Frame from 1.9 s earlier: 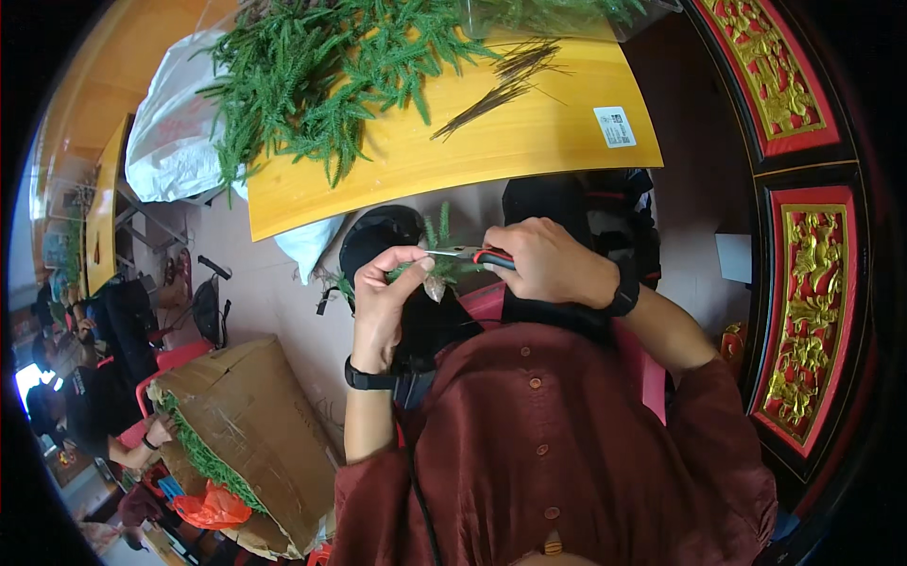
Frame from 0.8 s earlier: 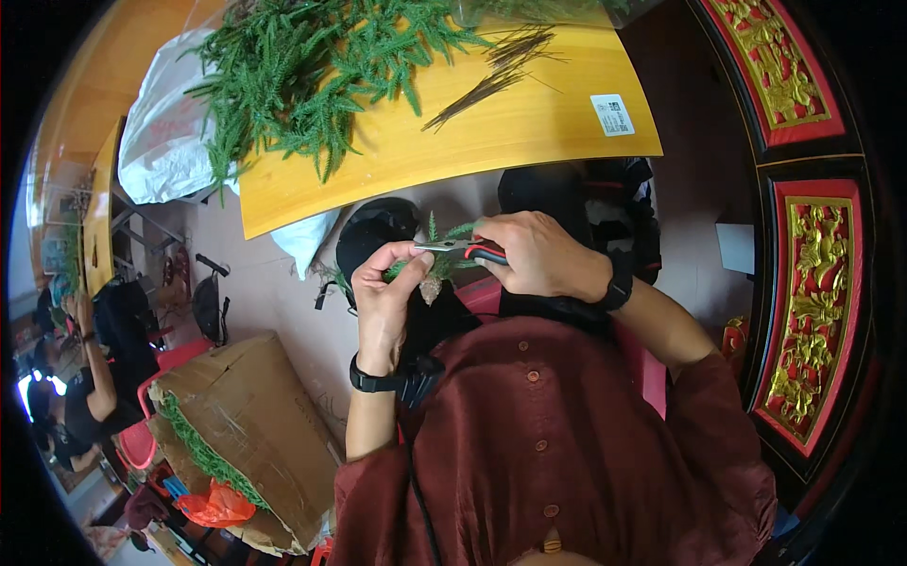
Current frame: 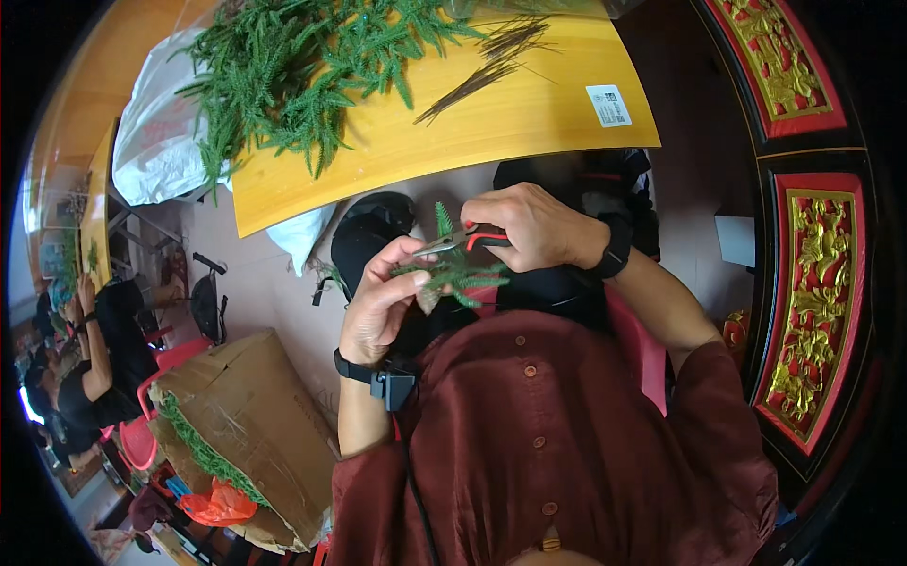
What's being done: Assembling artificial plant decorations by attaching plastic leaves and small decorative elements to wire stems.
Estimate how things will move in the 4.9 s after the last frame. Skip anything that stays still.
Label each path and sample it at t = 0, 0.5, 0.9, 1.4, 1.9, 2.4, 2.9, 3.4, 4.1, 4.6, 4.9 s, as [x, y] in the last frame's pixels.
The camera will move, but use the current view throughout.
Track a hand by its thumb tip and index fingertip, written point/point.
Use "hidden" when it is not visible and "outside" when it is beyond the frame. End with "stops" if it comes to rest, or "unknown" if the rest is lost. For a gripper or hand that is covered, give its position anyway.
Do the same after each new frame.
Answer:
red and black needle-nose pliers: [465, 238] [467, 237] [463, 240] [457, 232] [458, 240] [453, 237] [443, 219] [450, 216] [454, 234] stops
green leaf sprig with pine cone: [445, 273] [406, 251] [412, 245] [402, 240] [411, 251] [411, 248] [418, 258] [396, 241] [402, 252] [411, 253] [414, 254]
left hand: [428, 270]/[429, 259] [403, 246]/[403, 236] [410, 244]/[411, 232] [413, 248]/[409, 238] [407, 244]/[410, 233] [399, 242]/[402, 232] [400, 245]/[401, 229] [390, 246]/[384, 221] [414, 258]/[408, 230] stops
right hand: [486, 249]/[481, 227] [474, 256]/[486, 244] [472, 259]/[484, 245] [473, 248]/[488, 236] [467, 259]/[482, 248] [463, 254]/[480, 239] [468, 224]/[472, 212] [469, 236]/[462, 212] [485, 270]/[464, 248] [492, 274]/[467, 246] [487, 268]/[476, 246]

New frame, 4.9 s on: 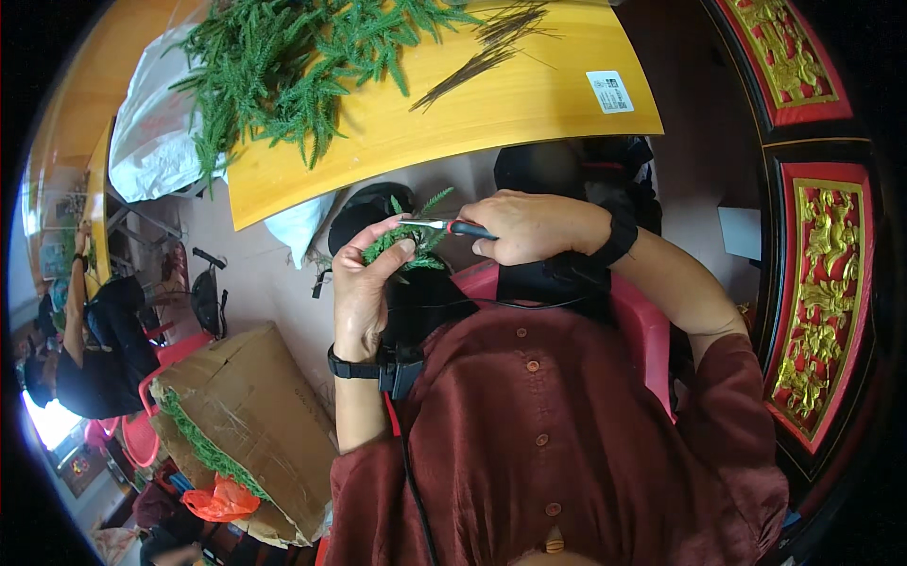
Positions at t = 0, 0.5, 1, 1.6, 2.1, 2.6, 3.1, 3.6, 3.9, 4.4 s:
red and black needle-nose pliers: [451, 226] [457, 224] [464, 228] [458, 230] [453, 224] [453, 229] [464, 228] [477, 170] outside outside
green leaf sprig with pine cone: [407, 242] [411, 244] [410, 240] [415, 239] [407, 237] [420, 244] [423, 239] [384, 177] hidden hidden
left hand: [410, 245]/[403, 218] [415, 248]/[405, 211] [419, 248]/[396, 201] [426, 247]/[391, 195] [419, 243]/[380, 197] [419, 240]/[395, 194] [419, 243]/[413, 211] [378, 259]/[348, 207] [360, 265]/[345, 223] [369, 257]/[362, 227]
right hand: [484, 256]/[473, 234] [474, 256]/[468, 234] [480, 266]/[463, 255] [487, 262]/[473, 240] [483, 243]/[477, 225] [477, 256]/[477, 235] [475, 250]/[472, 231] [473, 191]/[480, 160] unknown

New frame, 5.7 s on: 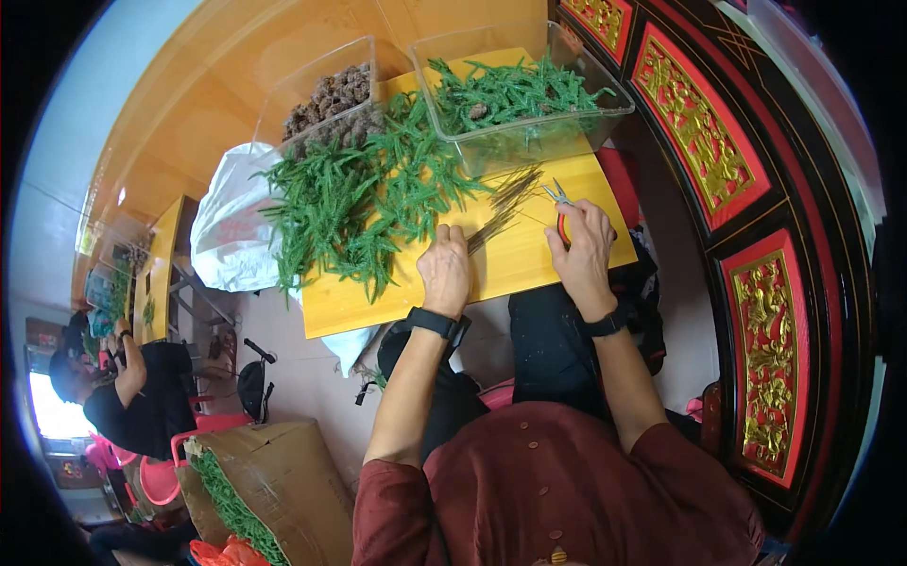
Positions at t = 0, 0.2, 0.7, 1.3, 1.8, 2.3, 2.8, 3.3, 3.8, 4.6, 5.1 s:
small brown pine cone: hidden hidden hidden hidden hidden hidden hidden [419, 229] [421, 270] stops
left hand: [460, 240]/[457, 243] [442, 245]/[442, 244] [449, 255]/[441, 241] [310, 62]/[300, 66] [361, 75]/[357, 62] [359, 81]/[361, 82] [397, 75]/[394, 74] [427, 120]/[420, 122] [361, 48]/[350, 45] [344, 63]/[346, 59] [339, 56]/[341, 45]
right hand: [555, 232]/[565, 208] [535, 247]/[542, 220] [507, 289]/[505, 290] [483, 234]/[479, 236] [484, 203]/[482, 203] [495, 199]/[492, 198] [504, 207]/[503, 205] [507, 231]/[505, 227] [496, 218]/[488, 207] [490, 195]/[482, 187] [478, 236]/[472, 232]

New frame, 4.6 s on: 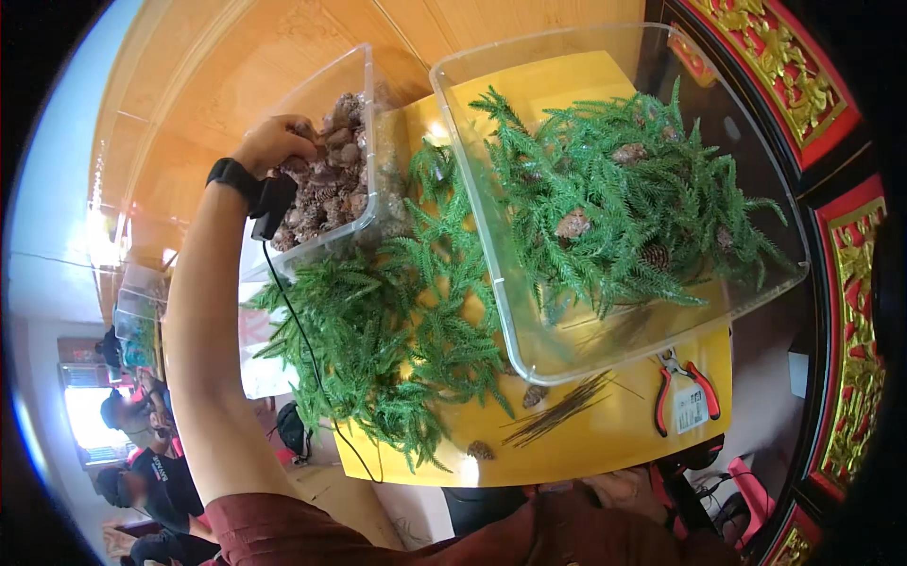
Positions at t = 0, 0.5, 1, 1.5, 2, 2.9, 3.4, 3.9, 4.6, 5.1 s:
small brown pine cone: [480, 450] [480, 450] [480, 450] [480, 450] [480, 450] [464, 500] [467, 537] [461, 540] [473, 531] [459, 538]
bunch of small brown pine cones: [302, 144] [307, 184] [512, 338] [480, 324] [468, 334] stops
left hand: [314, 156]/[318, 143] [235, 436]/[214, 406] [427, 565]/outside [458, 565]/outside outside outside outside outside outside outside
right hand: [591, 479]/[582, 469] [560, 558]/[553, 553] outside outside outside outside outside outside outside outside

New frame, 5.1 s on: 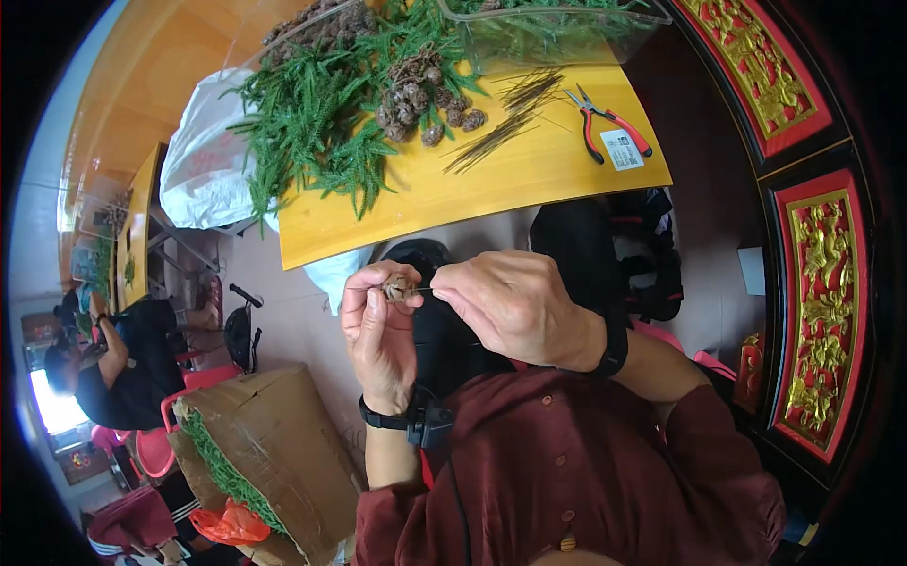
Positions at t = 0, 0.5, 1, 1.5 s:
thin brown wire stem: [419, 290] [401, 286] [442, 276] [448, 270]
small brown pine cone: [398, 289] [411, 298] [428, 295] [435, 289]
left hand: [369, 292]/[381, 272] [389, 295]/[404, 272] [407, 289]/[419, 270] [413, 282]/[424, 265]
right hand: [449, 295]/[445, 285] [457, 274]/[454, 265] [460, 269]/[458, 260] [462, 262]/[460, 257]

